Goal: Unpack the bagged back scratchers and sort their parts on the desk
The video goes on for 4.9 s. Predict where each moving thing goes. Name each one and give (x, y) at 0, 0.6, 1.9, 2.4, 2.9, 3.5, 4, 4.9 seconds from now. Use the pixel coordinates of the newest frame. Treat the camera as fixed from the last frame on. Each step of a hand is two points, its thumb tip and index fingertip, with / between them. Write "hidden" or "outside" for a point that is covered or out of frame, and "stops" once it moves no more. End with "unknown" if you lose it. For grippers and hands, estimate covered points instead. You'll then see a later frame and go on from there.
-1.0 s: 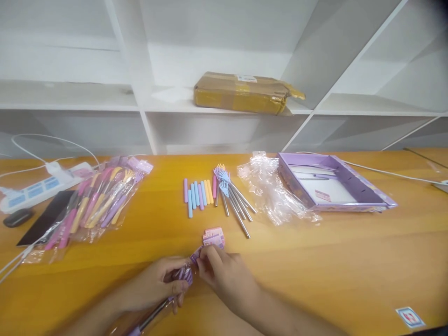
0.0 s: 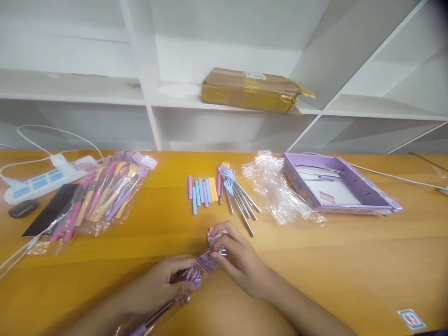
purple-claw metal back scratcher: (171, 302) (164, 293) (214, 262) (214, 248) (214, 235) (214, 235) (225, 256) (234, 277)
purple handle grip: (138, 330) (123, 329) (185, 285) (188, 268) (185, 258) (186, 258) (187, 260) (187, 266)
clear plastic sleeve: (169, 307) (167, 290) (242, 233) (236, 237) (305, 177) hidden hidden hidden
purple label card: (209, 259) (218, 237) (221, 241) stops
left hand: (200, 287)/(201, 286) (194, 270)/(200, 257) (198, 299)/(203, 284) (192, 269)/(200, 278) (188, 259)/(194, 267) (188, 257)/(195, 266) (184, 262)/(193, 256) (191, 273)/(177, 273)
right hand: (215, 253)/(214, 256) (226, 225)/(226, 232) (266, 212)/(261, 231) (264, 207)/(259, 210) (305, 182)/(305, 189) unknown

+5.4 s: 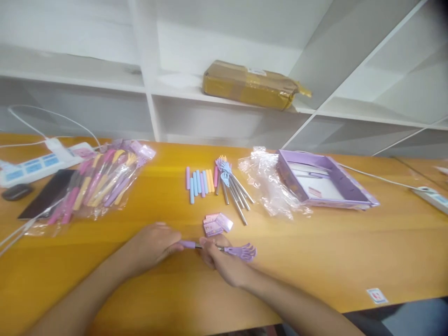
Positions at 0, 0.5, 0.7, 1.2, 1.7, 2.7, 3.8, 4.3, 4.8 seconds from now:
purple-claw metal back scratcher: (221, 248) (215, 271) (222, 267) (224, 269) (220, 263) (226, 285) (205, 272) (262, 236) (266, 214)
purple handle grip: (182, 244) (185, 261) (188, 259) (186, 257) (188, 253) (185, 263) (172, 243) (150, 200) (180, 174)
left hand: (182, 248)/(172, 254) (193, 267)/(183, 267) (195, 264)/(185, 267) (191, 265)/(178, 265) (192, 257)/(183, 261) (188, 270)/(172, 268) (176, 226)/(169, 241) (160, 202)/(153, 203) (176, 188)/(180, 181)
right hand: (198, 237)/(213, 261) (191, 253)/(206, 275) (197, 252)/(214, 272) (202, 258)/(214, 276) (194, 250)/(210, 270) (200, 275)/(210, 279) (189, 262)/(197, 265) (255, 215)/(247, 226) (248, 202)/(257, 218)

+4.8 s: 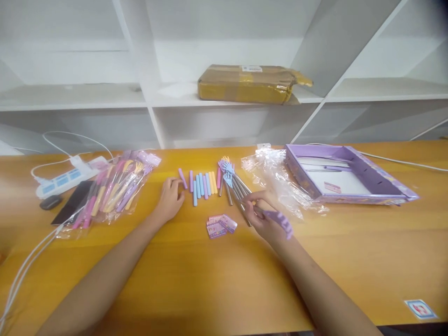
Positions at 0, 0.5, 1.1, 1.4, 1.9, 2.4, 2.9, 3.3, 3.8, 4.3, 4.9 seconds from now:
purple-claw metal back scratcher: (265, 214) (238, 195) (235, 194) (236, 196) (235, 194) hidden hidden hidden hidden hidden hidden
purple handle grip: (183, 178) (187, 177) (185, 183) (188, 186) stops
purple-claw metal back scratcher: hidden hidden hidden hidden (137, 178) (133, 178) (155, 208) (197, 246) (186, 250) (184, 250) (180, 253)
purple handle grip: hidden hidden hidden hidden (125, 198) hidden hidden hidden (157, 274) (157, 273) (152, 280)
clear plastic sleeve: hidden hidden hidden hidden (136, 182) (135, 175) (158, 207) (202, 245) (183, 253) (182, 252) (180, 256)
purple label card: hidden hidden hidden hidden (151, 159) (152, 162) (192, 201) (229, 245) (219, 225) (216, 225) (229, 208)
left hand: (180, 192)/(183, 185) (183, 198)/(191, 186) (180, 200)/(188, 197) (180, 201)/(189, 195) (181, 200)/(188, 192) (147, 184)/(151, 171) (166, 206)/(170, 204) (202, 254)/(208, 240) (215, 236)/(213, 234) (213, 233)/(212, 228) (208, 235)/(203, 230)
right hand: (246, 202)/(256, 218) (243, 195)/(248, 200) (242, 198)/(243, 199) (242, 197)/(243, 198) (243, 196)/(242, 198) (237, 202)/(238, 204) (238, 200)/(233, 190) (211, 231)/(209, 223) (217, 233)/(209, 219) (228, 216)/(226, 224) (233, 202)/(231, 209)

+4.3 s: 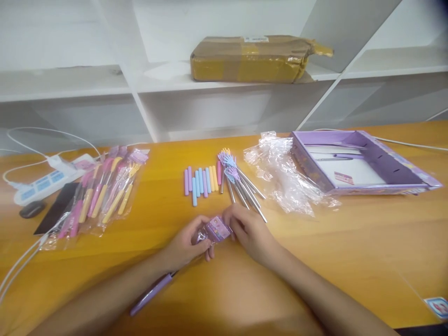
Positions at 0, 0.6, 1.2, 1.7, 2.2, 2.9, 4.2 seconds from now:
purple-claw metal back scratcher: (182, 264) (177, 266) (169, 271) (197, 251) (226, 228) (223, 245) (234, 257)
purple handle grip: (151, 293) (146, 300) (138, 306) (173, 277) (205, 251) (193, 263) (208, 250)
clear plastic sleeve: (179, 268) (177, 271) (172, 269) (194, 257) (229, 224) (273, 206) hidden
purple label card: (218, 229) (232, 208) (228, 228) stops
left hand: (215, 239)/(214, 231) (209, 239)/(204, 233) (197, 235)/(201, 228) (207, 266)/(216, 260) (208, 268)/(208, 264) (209, 273)/(208, 277) (211, 250)/(211, 251)
right hand: (232, 217)/(229, 227) (236, 201)/(234, 209) (234, 206)/(226, 209) (238, 207)/(240, 212) (259, 189)/(251, 197) (292, 179)/(285, 186) unknown

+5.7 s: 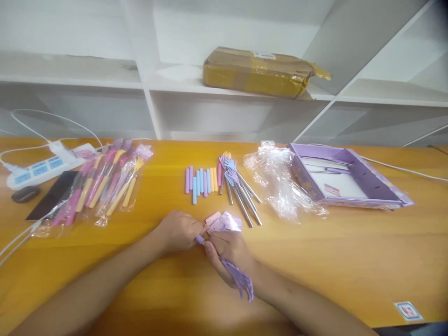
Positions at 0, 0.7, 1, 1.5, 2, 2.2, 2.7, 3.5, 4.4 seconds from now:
purple-claw metal back scratcher: (224, 262) (218, 274) (221, 290) (221, 299) (222, 297) (219, 284) (256, 237) (252, 185) (240, 196)
purple handle grip: (199, 239) (196, 244) (197, 252) (199, 254) (198, 250) (182, 228) (165, 178) (183, 185) (184, 183)
left hand: (206, 227)/(194, 235) (204, 238)/(193, 244) (210, 249)/(192, 251) (212, 249)/(194, 246) (210, 244)/(193, 244) (196, 221)/(180, 227) (166, 186)/(164, 171) (176, 199)/(185, 187) (173, 197)/(184, 188)
right hand: (209, 241)/(212, 258) (200, 265)/(200, 273) (196, 282)/(208, 292) (194, 287)/(210, 301) (200, 288)/(222, 312) (196, 304)/(223, 322) (244, 223)/(235, 216) (254, 185)/(247, 181) (244, 189)/(241, 187)

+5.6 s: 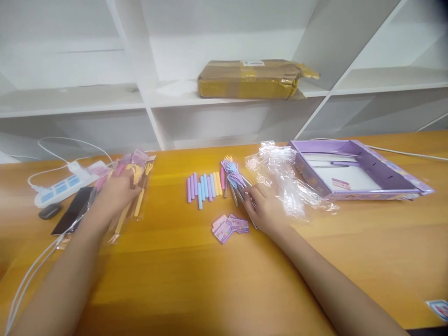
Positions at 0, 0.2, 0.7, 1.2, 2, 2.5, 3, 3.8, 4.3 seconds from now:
yellow back scratcher: (142, 190) (155, 218) (198, 262) (197, 259) (197, 260) (196, 260) (191, 262) (185, 258) (204, 251)
clear plastic sleeve: (141, 194) (152, 226) (195, 266) (193, 264) (194, 264) (192, 265) (187, 265) (183, 259) (204, 252)
purple label card: (161, 166) (163, 167) (220, 216) (220, 218) (221, 219) (222, 221) (230, 218) (227, 225) (229, 219)
left hand: (137, 186)/(133, 182) (164, 202)/(155, 206) (217, 240)/(219, 234) (217, 241)/(218, 240) (216, 243)/(220, 241) (216, 244)/(221, 242) (215, 248)/(222, 245) (213, 243)/(218, 242) (210, 253)/(218, 256)
right hand: (249, 194)/(243, 192) (242, 202)/(237, 193) (222, 227)/(219, 215) (227, 220)/(225, 210) (233, 216)/(228, 208) (237, 214)/(231, 213) (241, 208)/(239, 213) (233, 218)/(225, 216) (249, 218)/(244, 234)

